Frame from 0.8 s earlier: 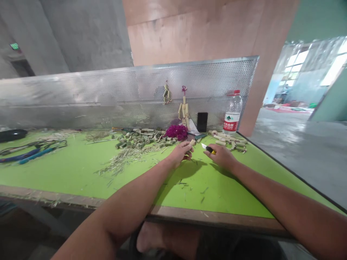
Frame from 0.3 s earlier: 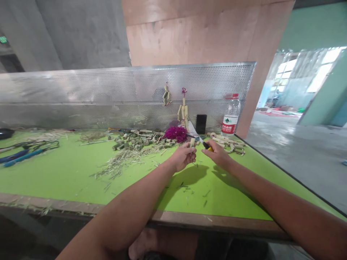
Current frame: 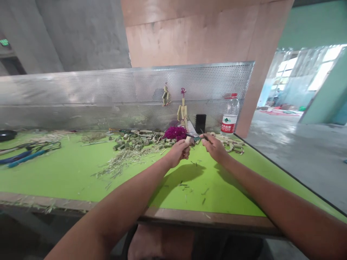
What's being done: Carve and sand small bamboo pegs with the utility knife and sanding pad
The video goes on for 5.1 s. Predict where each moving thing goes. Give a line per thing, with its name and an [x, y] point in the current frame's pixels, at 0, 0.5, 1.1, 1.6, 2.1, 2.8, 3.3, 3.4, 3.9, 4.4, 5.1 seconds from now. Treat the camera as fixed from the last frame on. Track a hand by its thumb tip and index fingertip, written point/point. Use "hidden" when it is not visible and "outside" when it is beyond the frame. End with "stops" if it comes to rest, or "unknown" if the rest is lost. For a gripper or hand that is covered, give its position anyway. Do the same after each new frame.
black and yellow utility knife: [202, 137] [201, 151] [199, 152] [199, 152] [200, 150] [197, 153] [197, 155] [197, 155] [197, 154] [205, 146] [201, 151]
small bamboo peg: [188, 140] [191, 146] [192, 143] [191, 143] [189, 145] [188, 148] [188, 150] [188, 150] [188, 150] [185, 148] [193, 145]
left hand: [190, 145]/[192, 146] [193, 150]/[194, 149] [195, 150]/[195, 146] [196, 149]/[192, 147] [195, 147]/[190, 150] [199, 154]/[189, 152] [200, 154]/[188, 154] [200, 154]/[188, 154] [201, 155]/[187, 155] [197, 149]/[184, 154] [195, 147]/[199, 147]
right hand: [203, 141]/[199, 138] [199, 153]/[200, 155] [197, 155]/[199, 156] [196, 155]/[199, 156] [197, 153]/[201, 155] [194, 157]/[199, 160] [195, 158]/[199, 161] [195, 158]/[200, 161] [197, 158]/[201, 160] [202, 149]/[206, 153] [197, 154]/[202, 157]

